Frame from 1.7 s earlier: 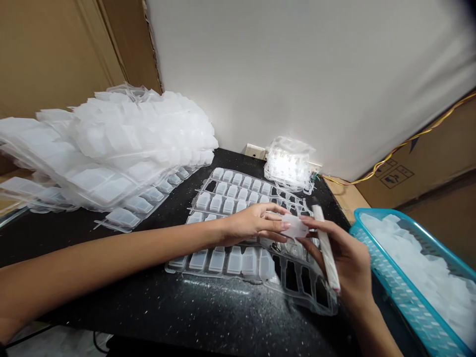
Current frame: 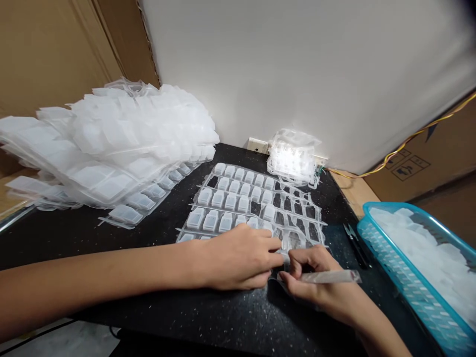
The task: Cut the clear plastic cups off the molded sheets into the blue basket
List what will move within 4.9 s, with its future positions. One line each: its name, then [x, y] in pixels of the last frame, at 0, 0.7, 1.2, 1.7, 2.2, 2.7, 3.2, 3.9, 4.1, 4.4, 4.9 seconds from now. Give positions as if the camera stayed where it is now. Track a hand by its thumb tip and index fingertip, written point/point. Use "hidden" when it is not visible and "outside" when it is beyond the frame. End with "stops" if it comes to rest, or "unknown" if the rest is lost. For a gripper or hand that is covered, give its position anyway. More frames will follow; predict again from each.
white-handled craft knife: [321, 277] [324, 253] [310, 252] [318, 238] [306, 224] [307, 222] [308, 225] [322, 227] [329, 224] [323, 224] [315, 225]
partly cut molded plastic sheet: [257, 224] [257, 239] [256, 240] [259, 228] stops
small bunch of clear plastic cups: hidden [267, 232] [277, 236] [262, 190] [271, 210] [260, 185] [260, 168] [257, 157] [262, 167] [270, 175] [282, 198]
left hand: [270, 276]/[268, 272] [272, 227]/[273, 227] [265, 234]/[270, 239] [271, 192]/[273, 188] [266, 217]/[275, 217] [271, 177]/[267, 177] [270, 157]/[260, 158] [255, 147]/[251, 147] [262, 157]/[259, 157] [268, 165]/[266, 165] [280, 187]/[282, 185]
right hand: [281, 277]/[302, 286] [283, 246]/[299, 255] [276, 247]/[293, 255] [279, 235]/[295, 241] [277, 220]/[290, 226] [280, 223]/[293, 227] [279, 227]/[293, 231] [285, 218]/[300, 230] [293, 208]/[306, 222] [292, 207]/[298, 217] [289, 213]/[295, 202]

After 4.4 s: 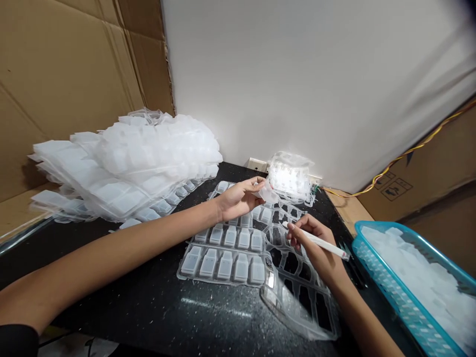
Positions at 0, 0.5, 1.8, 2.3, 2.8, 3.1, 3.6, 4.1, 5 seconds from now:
white-handled craft knife: [316, 240] [309, 241] [329, 241] [318, 237] [335, 235] [331, 238] [334, 236] [339, 237] [333, 237]
small bunch of clear plastic cups: [268, 193] [279, 215] [288, 220] [283, 221] [300, 214] [297, 214] [307, 212] [311, 210] [303, 213]
clear plastic cup: hidden hidden hidden hidden [270, 217] [272, 218] [276, 221] [278, 232] [278, 229]
left hand: [266, 185]/[265, 185] [277, 205]/[279, 203] [284, 216]/[284, 213] [281, 214]/[285, 213] [268, 196]/[281, 208] [269, 193]/[283, 208] [273, 195]/[284, 209] [286, 229]/[285, 215] [289, 230]/[288, 230]
right hand: [288, 224]/[294, 233] [286, 229]/[290, 219] [299, 220]/[296, 224] [294, 222]/[293, 224] [306, 219]/[312, 218] [305, 219]/[310, 218] [311, 217]/[316, 216] [313, 216]/[319, 214] [308, 219]/[312, 214]

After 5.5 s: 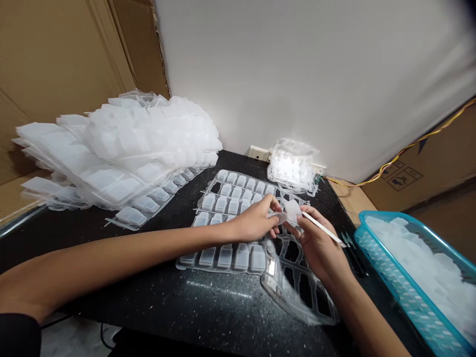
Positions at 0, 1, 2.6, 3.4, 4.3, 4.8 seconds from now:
white-handled craft knife: [322, 227] [314, 229] [411, 229] [303, 215] [302, 210] [301, 202]
partly cut molded plastic sheet: [259, 241] [259, 241] [259, 241] [258, 232] stops
handful of clear plastic cups: hidden hidden hidden hidden [245, 120] [255, 142]
left hand: [283, 219]/[280, 213] [276, 212]/[279, 215] [268, 198]/[269, 199] [267, 208]/[271, 210] [243, 120]/[245, 125] [270, 192]/[276, 195]
right hand: [295, 215]/[300, 211] [288, 217]/[291, 213] [359, 195]/[356, 195] [279, 209]/[290, 215] [283, 215]/[290, 214] [281, 196]/[290, 201]

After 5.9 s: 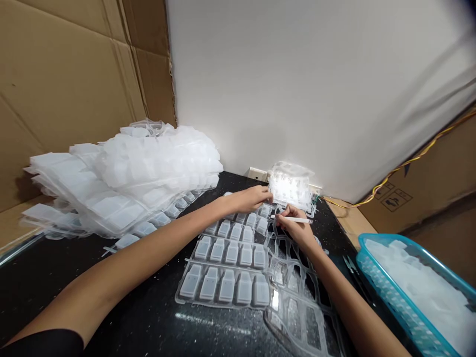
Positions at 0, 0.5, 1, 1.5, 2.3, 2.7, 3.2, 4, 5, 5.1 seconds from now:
white-handled craft knife: [295, 219] [291, 219] [292, 220] [294, 233] [293, 229] [315, 249] [305, 265] [322, 270] [319, 295] [317, 295]
partly cut molded plastic sheet: [262, 256] [262, 257] [261, 256] [262, 259] [263, 262] [263, 262] [264, 268] [268, 261] stops
handful of clear plastic cups: hidden hidden [247, 166] [244, 166] [241, 167] [252, 200] [271, 255] [258, 227] [280, 277] [277, 277]
left hand: [267, 202]/[271, 207] [267, 213]/[267, 213] [255, 161]/[254, 168] [265, 231]/[273, 225] [241, 164]/[240, 167] [258, 244]/[264, 244] [263, 266]/[264, 262] [264, 229]/[264, 230] [267, 298]/[267, 293] [267, 296]/[265, 293]
right hand: [276, 216]/[283, 219] [276, 220]/[283, 221] [278, 219]/[286, 221] [274, 233]/[284, 235] [275, 233]/[284, 233] [287, 252]/[298, 253] [280, 270]/[290, 270] [292, 280]/[305, 279] [291, 305]/[301, 304] [290, 303]/[301, 302]

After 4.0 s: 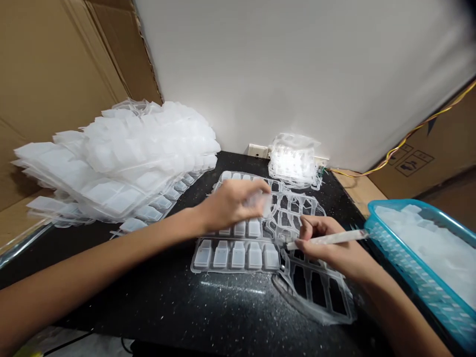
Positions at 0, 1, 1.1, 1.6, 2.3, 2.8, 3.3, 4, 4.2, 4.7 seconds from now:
white-handled craft knife: [328, 239] [324, 262] [322, 262] [321, 263] [323, 263] [324, 262] [325, 265] [341, 270] [336, 272] [338, 307]
partly cut molded plastic sheet: [271, 233] [271, 230] [272, 230] [273, 230] [273, 228] [273, 228] [273, 225] [271, 223] [269, 223] [267, 222]
handful of clear plastic cups: [258, 201] [284, 247] [282, 248] [269, 247] [267, 242] [274, 257] [270, 256] [269, 252] [269, 254] [272, 265]
left hand: [265, 203]/[266, 204] [272, 267]/[272, 262] [272, 265]/[270, 262] [270, 259]/[270, 259] [273, 257]/[273, 254] [274, 265]/[277, 256] [269, 263]/[272, 259] [269, 266]/[276, 256] [267, 267]/[277, 258] [266, 273]/[271, 261]
right hand: [296, 250]/[310, 248] [296, 272]/[306, 270] [295, 270]/[306, 269] [294, 270]/[306, 268] [297, 270]/[308, 268] [297, 271]/[307, 270] [296, 272]/[308, 271] [298, 275]/[320, 279] [291, 276]/[312, 281] [289, 281]/[310, 299]

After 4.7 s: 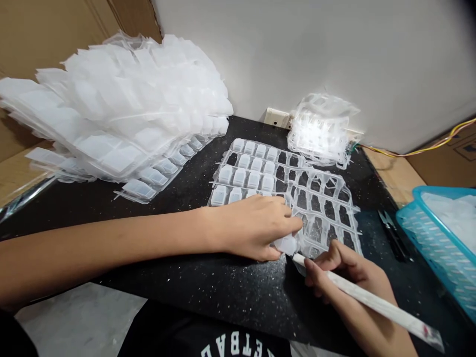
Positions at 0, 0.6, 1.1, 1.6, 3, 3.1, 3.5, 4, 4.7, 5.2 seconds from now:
white-handled craft knife: [363, 297] [353, 286] [362, 286] [364, 320] [333, 279] [333, 279] [333, 283] [331, 281] [350, 224] [383, 237]
handful of clear plastic cups: [286, 243] [288, 236] [278, 205] [282, 228] [277, 187] [277, 191] [285, 197] [269, 109] [290, 182] [302, 182]
left hand: [278, 250]/[284, 239] [283, 244]/[282, 237] [280, 223]/[284, 215] [282, 240]/[287, 237] [274, 199]/[281, 194] [269, 198]/[276, 196] [278, 187]/[277, 201] [284, 121]/[277, 128] [303, 179]/[291, 181] [310, 166]/[300, 183]
right hand: [305, 262]/[325, 282] [301, 259]/[320, 276] [307, 258]/[325, 274] [304, 271]/[326, 298] [299, 259]/[317, 277] [299, 259]/[317, 276] [299, 259]/[317, 276] [297, 259]/[312, 275] [301, 206]/[311, 197] [326, 201]/[336, 192]

